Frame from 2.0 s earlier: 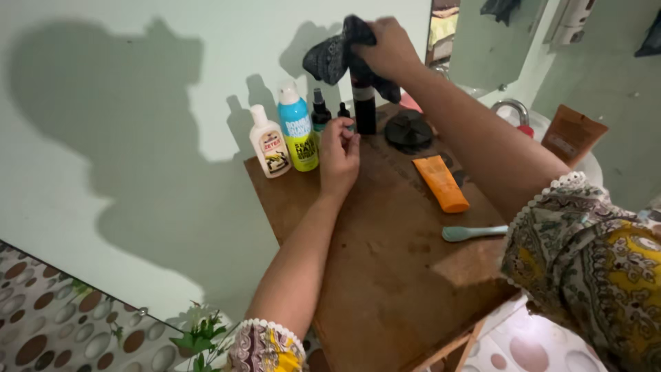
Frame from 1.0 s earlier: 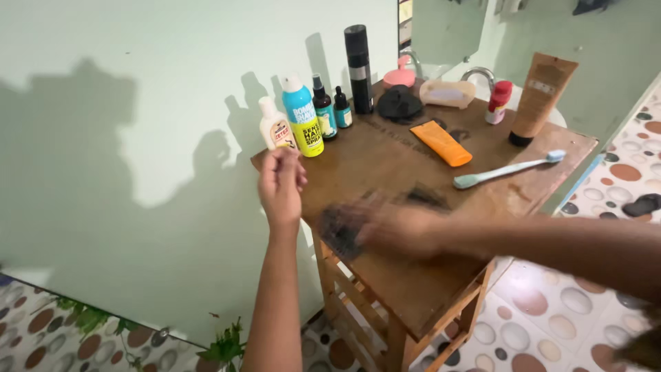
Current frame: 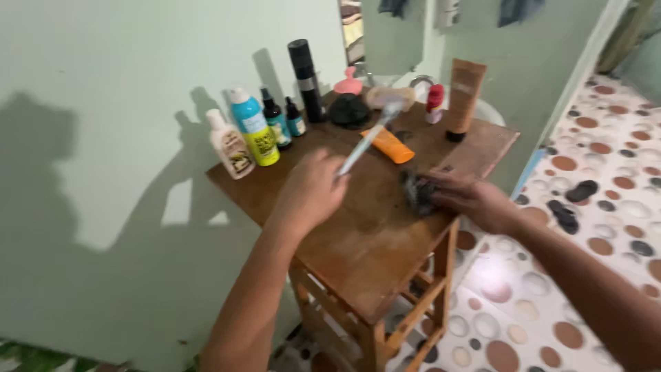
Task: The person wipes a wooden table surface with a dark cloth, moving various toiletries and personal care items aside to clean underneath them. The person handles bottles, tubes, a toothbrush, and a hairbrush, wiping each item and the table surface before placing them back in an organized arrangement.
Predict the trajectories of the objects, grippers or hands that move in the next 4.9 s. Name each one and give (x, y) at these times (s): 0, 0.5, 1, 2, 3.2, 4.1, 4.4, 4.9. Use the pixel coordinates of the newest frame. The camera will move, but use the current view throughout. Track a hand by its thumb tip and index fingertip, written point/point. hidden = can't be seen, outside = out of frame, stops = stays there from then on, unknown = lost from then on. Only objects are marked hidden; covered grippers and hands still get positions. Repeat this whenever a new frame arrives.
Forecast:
dark patterned cloth: (418, 192) (333, 220) (311, 162) (388, 107) (382, 89) (407, 100) (376, 117) (356, 143)
pale blue toothbrush: (359, 149) (284, 183) (286, 195) (295, 181) stops
bright orange tube: (389, 146) (389, 146) (389, 146) (340, 107) (350, 93) (361, 113) (377, 117) (336, 83)
left hand: (340, 179)/(340, 173) (300, 195)/(283, 185) (291, 179)/(272, 165) (324, 100)/(345, 106) (356, 110)/(341, 104) (384, 109)/(370, 103) (393, 113)/(377, 105) (352, 112)/(341, 121)
right hand: (437, 196)/(424, 176) (345, 234)/(335, 210) (295, 169)/(291, 158) (385, 93)/(374, 83) (383, 35)/(376, 61) (372, 76)/(369, 90) (360, 67)/(363, 90) (342, 102)/(328, 101)

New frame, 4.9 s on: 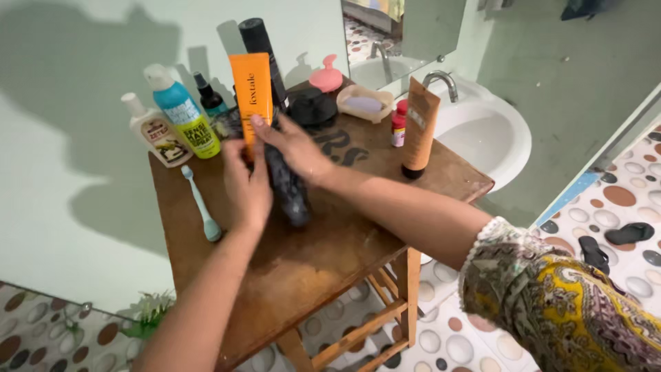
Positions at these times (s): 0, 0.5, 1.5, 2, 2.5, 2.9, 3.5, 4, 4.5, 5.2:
dark patterned cloth: (281, 170) (294, 156) (298, 178) (298, 190) (306, 189) (329, 195) (321, 134) (285, 141) (265, 147) (323, 74)
bright orange tube: (253, 101) (268, 109) (182, 135) (195, 145) (190, 152) stops
tan tube with black cap: (419, 128) (419, 128) (419, 128) (419, 128) (419, 128) (419, 128) (276, 131) (248, 99) (253, 94) (288, 122)
left hand: (262, 140)/(252, 147) (281, 157)/(275, 152) (185, 133)/(170, 134) (202, 147)/(190, 142) (241, 132)/(221, 102) (401, 125)/(415, 76) (244, 92)/(248, 96) (240, 109)/(229, 93) (244, 132)/(264, 123) (282, 136)/(290, 133)
right hand: (264, 123)/(257, 115) (265, 99)/(260, 96) (266, 136)/(292, 152) (254, 162)/(279, 164) (270, 160)/(277, 149) (282, 159)/(282, 139) (307, 98)/(306, 96) (271, 106)/(277, 98) (252, 134)/(251, 116) (339, 38)/(327, 40)

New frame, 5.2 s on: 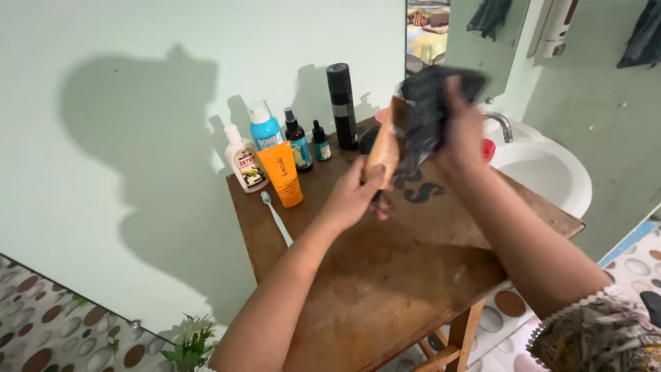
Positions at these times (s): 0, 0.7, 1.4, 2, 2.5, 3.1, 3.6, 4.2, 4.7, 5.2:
dark patterned cloth: (429, 112) (390, 149) (378, 169) (392, 163) (385, 140) (411, 139) (321, 149) (424, 147) (364, 177) (390, 181)
tan tube with black cap: (384, 153) (389, 181) (357, 121) (343, 145) (332, 145) (342, 149) (341, 131) (372, 162) (358, 148) (377, 177)
left hand: (383, 167)/(385, 164) (395, 201)/(382, 167) (350, 148)/(347, 126) (351, 150)/(345, 142) (343, 145)/(338, 138) (338, 147)/(342, 138) (299, 152)/(323, 138) (369, 161)/(370, 159) (354, 172)/(333, 150) (373, 150)/(369, 146)
right hand: (453, 81)/(436, 82) (384, 154)/(400, 146) (368, 144)/(364, 129) (403, 120)/(378, 141) (376, 146)/(379, 130) (435, 102)/(399, 115) (344, 186)/(339, 156) (384, 144)/(385, 133) (368, 145)/(356, 144) (380, 132)/(387, 162)

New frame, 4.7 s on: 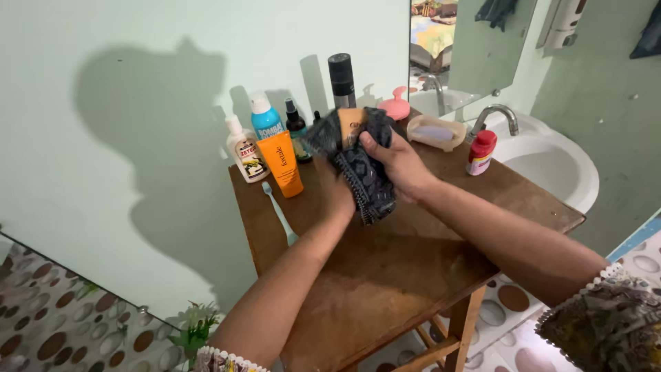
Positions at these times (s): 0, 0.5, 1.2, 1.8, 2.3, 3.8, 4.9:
dark patterned cloth: (359, 165) (386, 169) (374, 158) (372, 204) (361, 175) (407, 207) (451, 235)
tan tube with black cap: (354, 136) (372, 164) (337, 133) (328, 132) hidden (307, 130) (307, 130)
round black holder: (387, 135) (387, 135) (387, 135) (387, 135) (387, 135) (366, 191) (373, 200)
left hand: (351, 161)/(330, 139) (367, 137)/(364, 134) (319, 117)/(319, 120) (315, 103)/(317, 98) (334, 102)/(330, 80) (371, 225)/(385, 171) (376, 221)/(379, 180)
right hand: (363, 133)/(352, 132) (376, 119)/(384, 150) (356, 178)/(357, 144) (369, 204)/(364, 195) (351, 195)/(347, 151) (411, 229)/(397, 215) (434, 204)/(411, 194)

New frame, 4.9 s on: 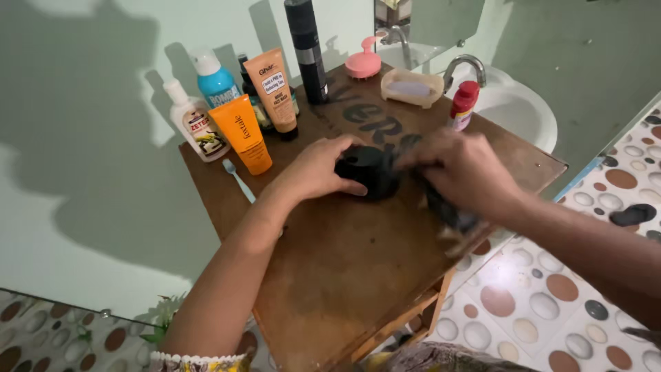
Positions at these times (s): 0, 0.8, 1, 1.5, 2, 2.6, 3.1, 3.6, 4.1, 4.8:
dark patterned cloth: (446, 202) (434, 170) (426, 174) (413, 156) (431, 176) (415, 161) (436, 190) (420, 186) (383, 159) (377, 131)
round black holder: (368, 172) (380, 176) (377, 173) (380, 179) (385, 176) (376, 173) (386, 170) (383, 170) (373, 174) (374, 170)
left hand: (362, 192)/(361, 147) (365, 205)/(360, 158) (368, 203)/(362, 161) (388, 212)/(364, 167) (388, 211)/(357, 174) (371, 202)/(383, 147) (372, 204)/(377, 147) (370, 201)/(375, 147) (379, 194)/(376, 159) (379, 191)/(375, 156)
right hand: (427, 170)/(402, 161) (452, 173)/(420, 178) (434, 174)/(405, 164) (409, 198)/(387, 189) (441, 201)/(420, 188) (404, 186)/(393, 173) (469, 212)/(426, 212) (456, 224)/(415, 216) (418, 190)/(375, 176) (396, 184)/(361, 162)

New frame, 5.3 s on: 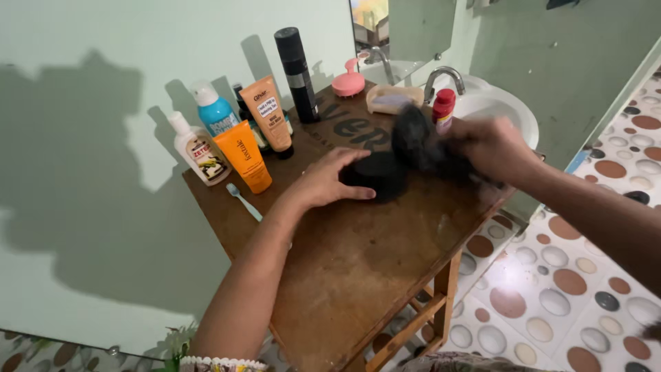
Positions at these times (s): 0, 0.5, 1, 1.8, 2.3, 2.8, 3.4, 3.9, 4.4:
dark patterned cloth: (429, 145) (397, 146) (425, 136) (383, 205) (395, 236) (359, 231) (381, 184) (473, 137) (371, 104)
round black holder: (376, 177) (376, 182) (378, 167) (309, 168) (318, 182) (307, 178) stops
small red-capped bottle: (443, 110) (443, 110) (443, 110) (443, 110) (443, 110) (443, 110) (397, 49) (363, 111) (356, 102)
left hand: (371, 200)/(367, 158) (368, 199)/(357, 156) (374, 184)/(368, 153) (310, 168)/(290, 152) (324, 189)/(302, 151) (458, 117)/(448, 62) (413, 59)/(385, 34) (347, 95)/(352, 104) (363, 95)/(347, 96)
right hand: (457, 151)/(439, 144) (409, 193)/(391, 178) (455, 118)/(444, 110) (385, 218)/(383, 200) (413, 254)/(382, 222) (376, 257)/(358, 224) (386, 212)/(367, 181) (452, 112)/(457, 113) (374, 75)/(363, 79)

